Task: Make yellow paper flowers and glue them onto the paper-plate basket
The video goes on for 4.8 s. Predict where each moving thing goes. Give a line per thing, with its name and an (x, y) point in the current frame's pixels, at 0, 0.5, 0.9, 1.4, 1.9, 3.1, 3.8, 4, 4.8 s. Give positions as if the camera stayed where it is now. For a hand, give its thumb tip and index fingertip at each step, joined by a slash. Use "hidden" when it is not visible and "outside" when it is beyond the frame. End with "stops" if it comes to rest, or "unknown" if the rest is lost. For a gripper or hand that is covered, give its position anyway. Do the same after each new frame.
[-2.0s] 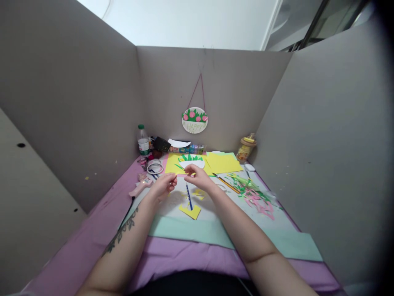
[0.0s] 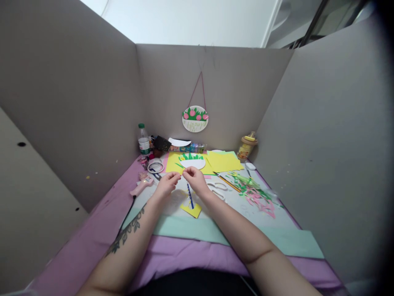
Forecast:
left hand: (181, 175)/(180, 179) (181, 176)/(180, 178) (181, 178)/(180, 179) (178, 176)/(179, 180) (177, 174)/(176, 177) (176, 180)/(174, 175) (178, 182)/(174, 175) stops
right hand: (184, 173)/(185, 175) (186, 174)/(187, 177) (184, 175)/(185, 177) (184, 175)/(185, 178) (183, 175)/(185, 178) (180, 180)/(182, 182) stops

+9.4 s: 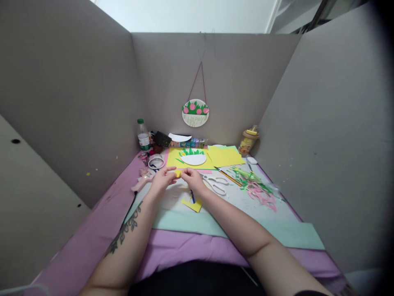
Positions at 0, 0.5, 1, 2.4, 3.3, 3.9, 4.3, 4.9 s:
left hand: (178, 174)/(177, 168) (179, 174)/(177, 169) (179, 174)/(177, 169) (180, 173)/(177, 168) (180, 173)/(180, 175) (180, 173)/(178, 177) (176, 176)/(176, 177) (180, 174)/(179, 177)

